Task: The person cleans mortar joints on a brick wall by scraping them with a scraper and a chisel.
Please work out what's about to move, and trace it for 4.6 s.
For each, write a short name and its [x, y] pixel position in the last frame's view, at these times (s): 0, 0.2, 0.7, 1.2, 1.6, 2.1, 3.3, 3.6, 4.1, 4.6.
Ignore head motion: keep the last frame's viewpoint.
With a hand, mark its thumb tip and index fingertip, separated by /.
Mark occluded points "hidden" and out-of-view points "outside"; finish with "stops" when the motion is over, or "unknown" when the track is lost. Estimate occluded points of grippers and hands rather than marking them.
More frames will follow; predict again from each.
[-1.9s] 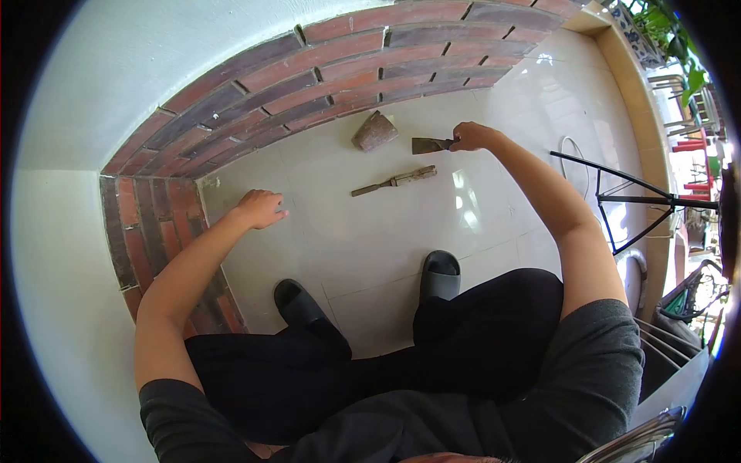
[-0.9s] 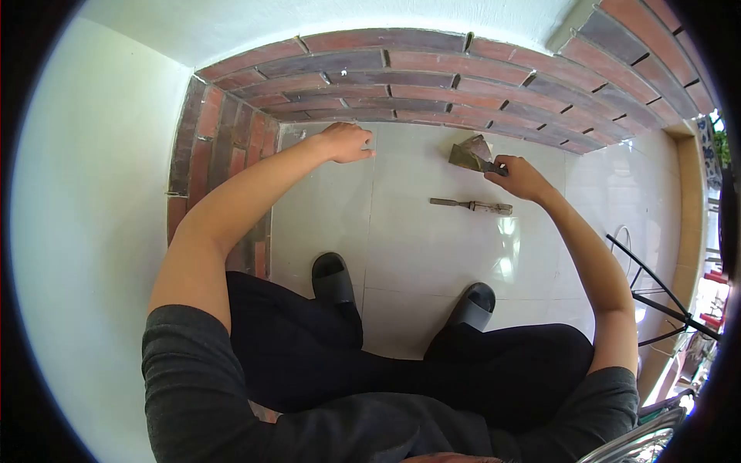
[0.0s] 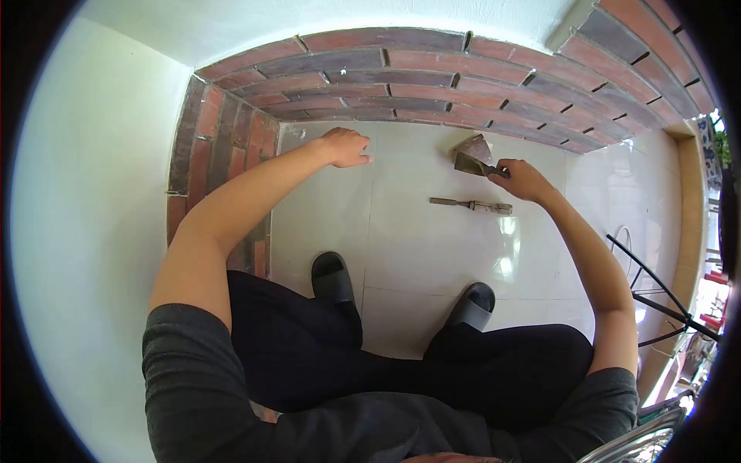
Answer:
metal scraper with dark handle: [480, 168] [480, 168] [480, 169] [481, 170] [482, 171] [475, 171] [344, 103] stops
left hand: [369, 161]/[361, 149] [369, 161]/[360, 150] [369, 163]/[361, 151] [364, 148]/[359, 150] [365, 146]/[369, 143] [376, 148]/[378, 145] [361, 121]/[361, 132] [360, 119]/[358, 131] [358, 120]/[356, 132] [358, 120]/[353, 134]
right hand: [491, 177]/[499, 174] [492, 178]/[499, 175] [491, 178]/[499, 176] [493, 180]/[500, 176] [493, 180]/[499, 178] [486, 180]/[492, 178] [343, 123]/[346, 136] stops

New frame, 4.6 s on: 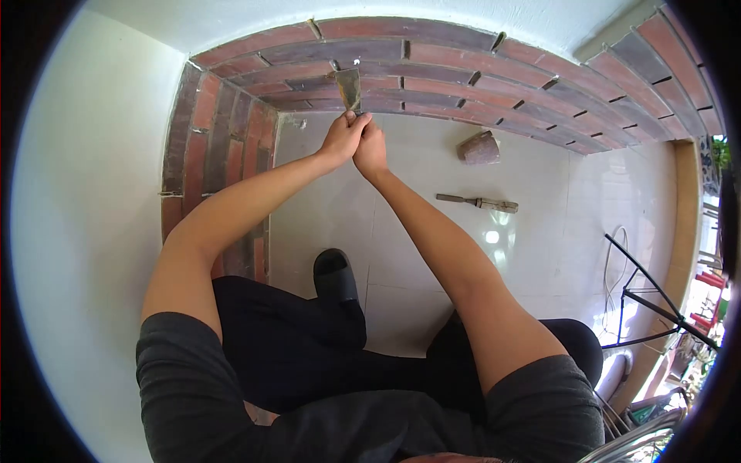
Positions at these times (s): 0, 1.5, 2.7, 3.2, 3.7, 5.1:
metal scraper with dark handle: [350, 97] [355, 85] [354, 91] [354, 90] [355, 93] [392, 75]
left hand: [370, 113]/[362, 127] [377, 102]/[370, 118] [376, 111]/[369, 122] [376, 108]/[371, 123] [378, 111]/[376, 124] [408, 67]/[434, 92]
right hand: [350, 120]/[353, 129] [357, 105]/[360, 117] [356, 115]/[360, 126] [358, 115]/[363, 124] [364, 119]/[366, 126] [418, 86]/[420, 75]

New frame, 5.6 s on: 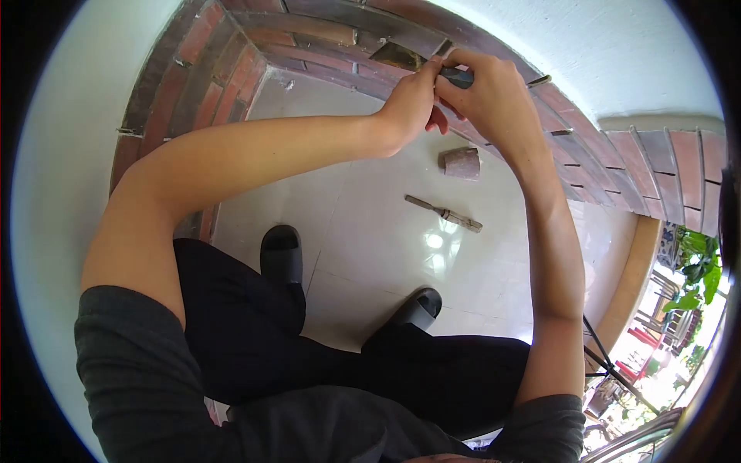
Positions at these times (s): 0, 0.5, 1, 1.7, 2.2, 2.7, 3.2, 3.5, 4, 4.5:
metal scraper with dark handle: [413, 63] [407, 58] [389, 54] [387, 175] [389, 181] [373, 177] stops
folded brown sandpaper: [460, 163] [460, 163] [460, 163] [456, 163] [462, 159] [573, 195] [545, 183] [492, 122] [398, 75] [397, 72]
left hand: [433, 56]/[452, 99] [429, 51]/[438, 94] [413, 52]/[430, 83] [400, 178]/[389, 196] [399, 207]/[372, 202] [576, 172]/[571, 172] [550, 158]/[537, 179] [495, 89]/[491, 109] [395, 48]/[388, 60] [393, 43]/[391, 56]
right hand: [446, 82]/[450, 76] [442, 75]/[446, 67] [421, 75]/[426, 62] [467, 175]/[469, 145] [475, 156]/[469, 150] [611, 190]/[595, 176] [570, 167]/[563, 167] [512, 104]/[502, 114] [413, 51]/[407, 58] [411, 50]/[405, 58]

